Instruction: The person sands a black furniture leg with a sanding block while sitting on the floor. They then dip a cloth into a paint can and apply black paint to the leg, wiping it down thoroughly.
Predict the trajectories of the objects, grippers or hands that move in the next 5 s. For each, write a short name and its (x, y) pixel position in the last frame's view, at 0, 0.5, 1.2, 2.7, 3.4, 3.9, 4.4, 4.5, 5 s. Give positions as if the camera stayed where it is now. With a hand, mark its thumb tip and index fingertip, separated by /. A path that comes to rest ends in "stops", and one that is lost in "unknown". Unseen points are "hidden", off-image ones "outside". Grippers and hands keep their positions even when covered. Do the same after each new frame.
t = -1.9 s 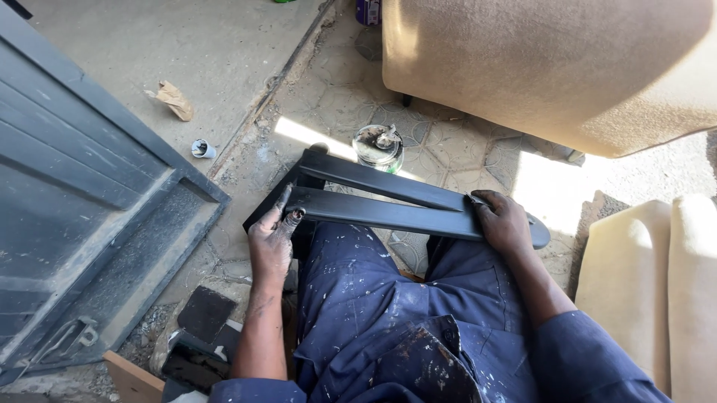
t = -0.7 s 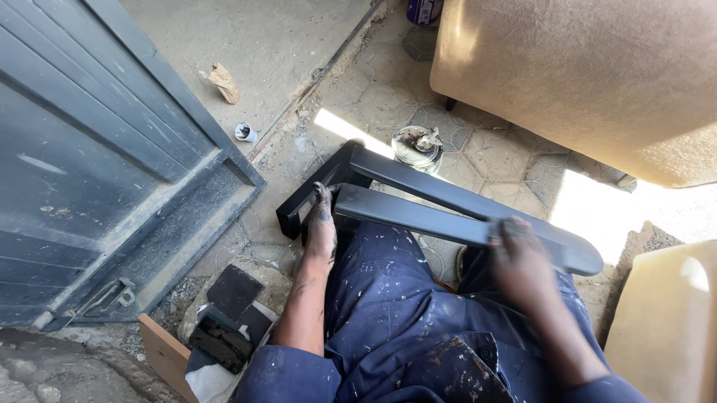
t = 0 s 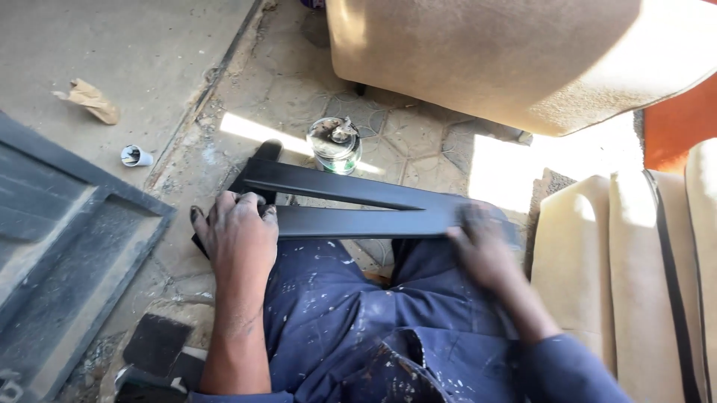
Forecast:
black V-shaped furniture leg: (375, 207) (371, 212) (373, 212) (368, 199) (322, 108) (210, 57) (252, 109) (255, 121) (281, 136)
dark rectangular sanding pad: (470, 218) (467, 218) (443, 220) (416, 209) (401, 169) (370, 134) (367, 169) (378, 159) (396, 149)
left hand: (273, 212)/(262, 206) (358, 239)/(344, 212) (402, 244)/(381, 214) (347, 228)/(338, 202) (311, 151)/(287, 132) (270, 84)/(244, 91) (291, 133)/(273, 144) (294, 140)/(276, 154) (311, 151)/(307, 163)
right hand: (448, 229)/(463, 208) (461, 228)/(456, 212) (433, 245)/(438, 209) (397, 236)/(391, 200) (402, 173)/(405, 163) (359, 118)/(367, 110) (358, 145)/(362, 150) (367, 136)/(373, 142) (322, 159)/(321, 161)

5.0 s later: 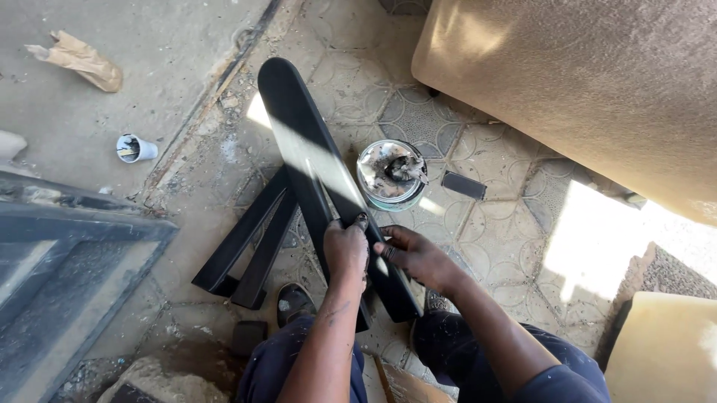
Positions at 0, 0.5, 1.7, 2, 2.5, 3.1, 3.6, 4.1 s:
black V-shaped furniture leg: (323, 185) (368, 191) (401, 202) (407, 203) (404, 200) (457, 204) (486, 231) (486, 226)
left hand: (362, 218)/(351, 221) (413, 239)/(415, 236) (399, 208)/(388, 207) (401, 209)/(390, 207) (408, 213)/(394, 209) (456, 265)/(449, 254) (501, 281)/(478, 263) (509, 271)/(487, 261)
right hand: (377, 248)/(374, 235) (411, 243)/(418, 228) (451, 231)/(468, 254) (450, 231)/(469, 255) (449, 230)/(469, 253) (510, 248)/(518, 244) (513, 255)/(518, 254) (506, 257)/(507, 258)

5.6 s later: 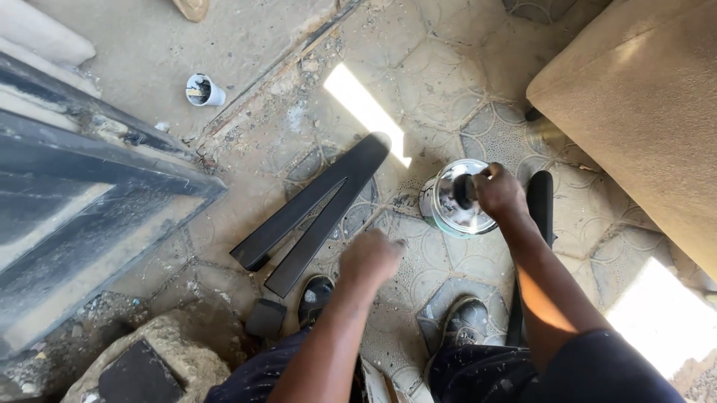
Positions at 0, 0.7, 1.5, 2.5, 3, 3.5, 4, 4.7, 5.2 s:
black V-shaped furniture leg: (317, 210) (343, 185) (380, 145) (389, 169) (391, 150) (382, 133) (389, 120) (386, 119) (381, 132)
round metal paint can lid: (466, 197) (466, 197) (463, 185) (483, 271) (531, 256) (493, 248) stops
paint-stained cloth dauber: (468, 190) (466, 200) (472, 163) (533, 272) (540, 220) (478, 203) (468, 196) stops
left hand: (389, 245)/(378, 250) (335, 223)/(327, 227) (399, 191)/(373, 188) (413, 190)/(393, 200) (422, 178)/(396, 184) (423, 172)/(391, 180) (407, 173)/(408, 179) (411, 175)/(411, 178) (417, 182)/(392, 183)
right hand: (475, 180)/(479, 180) (469, 183)/(468, 190) (443, 187)/(463, 173) (516, 269)/(522, 268) (537, 195)/(546, 218) (487, 200)/(490, 199) (467, 196)/(464, 192) (462, 194)/(470, 201) (476, 181)/(473, 192)

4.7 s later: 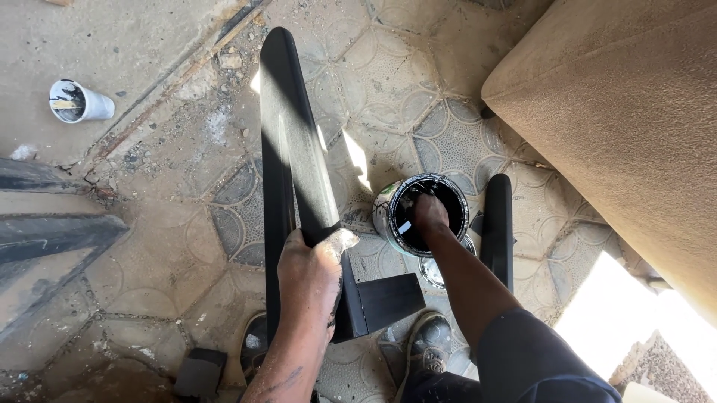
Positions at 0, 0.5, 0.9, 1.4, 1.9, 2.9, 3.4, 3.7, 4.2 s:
black V-shaped furniture leg: (298, 185) (298, 191) (297, 198) (312, 205) (330, 201) (342, 208) (343, 205) (344, 200) (353, 203)
paint can: (422, 215) (422, 215) (422, 215) (422, 215) (420, 212) (418, 214) (423, 210) (437, 231) (465, 249)
paint-stained cloth dauber: (414, 206) (413, 213) (417, 218) (417, 216) (457, 209) (457, 242) (462, 227) (485, 233) (510, 254)
left hand: (343, 240)/(344, 240) (351, 246)/(323, 236) (359, 245)/(326, 237) (357, 240)/(333, 237) (373, 239)/(345, 244) (390, 241)/(361, 247) (386, 237)/(362, 245) (381, 222)/(366, 233) (385, 237)/(368, 237)
right hand: (408, 207)/(417, 212) (422, 195)/(419, 207) (419, 203)/(420, 212) (422, 199)/(425, 206) (459, 194)/(461, 203) (460, 236)/(463, 237) (476, 221)/(476, 227) (495, 224)/(489, 231) (521, 248)/(517, 257)

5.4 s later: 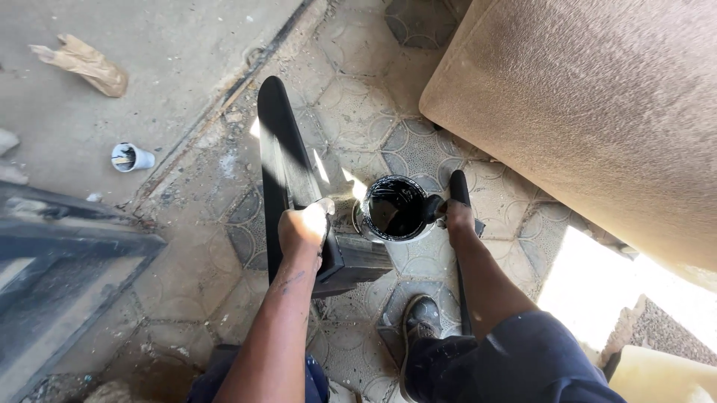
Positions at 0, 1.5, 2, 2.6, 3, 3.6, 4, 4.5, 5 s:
black V-shaped furniture leg: (291, 185) (243, 171) (253, 174) (249, 174) (242, 175) (289, 166) (260, 177) (242, 176) (248, 180)
paint-stained cloth dauber: (434, 208) (415, 204) (371, 235) (361, 253) (360, 253) (369, 255) (417, 220) (368, 257) (349, 257)
left hand: (326, 205)/(325, 227) (302, 203)/(279, 200) (307, 215)/(290, 203) (303, 230)/(289, 212) (308, 226)/(290, 207) (329, 228)/(316, 200) (299, 229)/(290, 208) (287, 227)/(285, 209) (309, 226)/(292, 213)
right hand: (452, 201)/(445, 205) (433, 191)/(419, 174) (379, 241)/(379, 222) (372, 261)/(373, 248) (365, 261)/(366, 254) (368, 258)/(360, 247) (414, 232)/(420, 217) (376, 264)/(384, 253) (362, 265)/(354, 258)

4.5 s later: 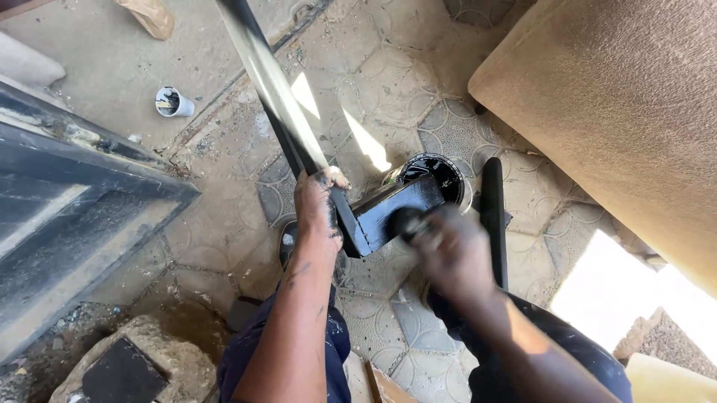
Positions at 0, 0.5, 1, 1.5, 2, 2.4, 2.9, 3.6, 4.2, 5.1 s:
black V-shaped furniture leg: (291, 123) (298, 127) (309, 128) (337, 140) (298, 183) (281, 209) (281, 199) (313, 162) (337, 150) (342, 183)
paint-stained cloth dauber: (410, 225) (388, 223) (449, 185) (389, 233) (399, 247) (437, 230) (420, 259) (481, 226) (460, 236) (403, 208)
left hand: (329, 182)/(327, 166) (353, 184)/(334, 169) (358, 196)/(335, 164) (363, 202)/(344, 175) (339, 222)/(340, 218) (324, 239)/(330, 234) (322, 232)/(326, 227) (363, 217)/(352, 201) (388, 216)/(365, 195) (380, 218)/(361, 216)
right hand: (417, 233)/(427, 223) (401, 232)/(393, 225) (449, 191)/(444, 179) (401, 236)/(388, 229) (398, 249)/(415, 232) (449, 232)/(438, 227) (423, 262)/(431, 251) (484, 230)/(491, 214) (466, 241)/(464, 228) (416, 201)/(414, 202)

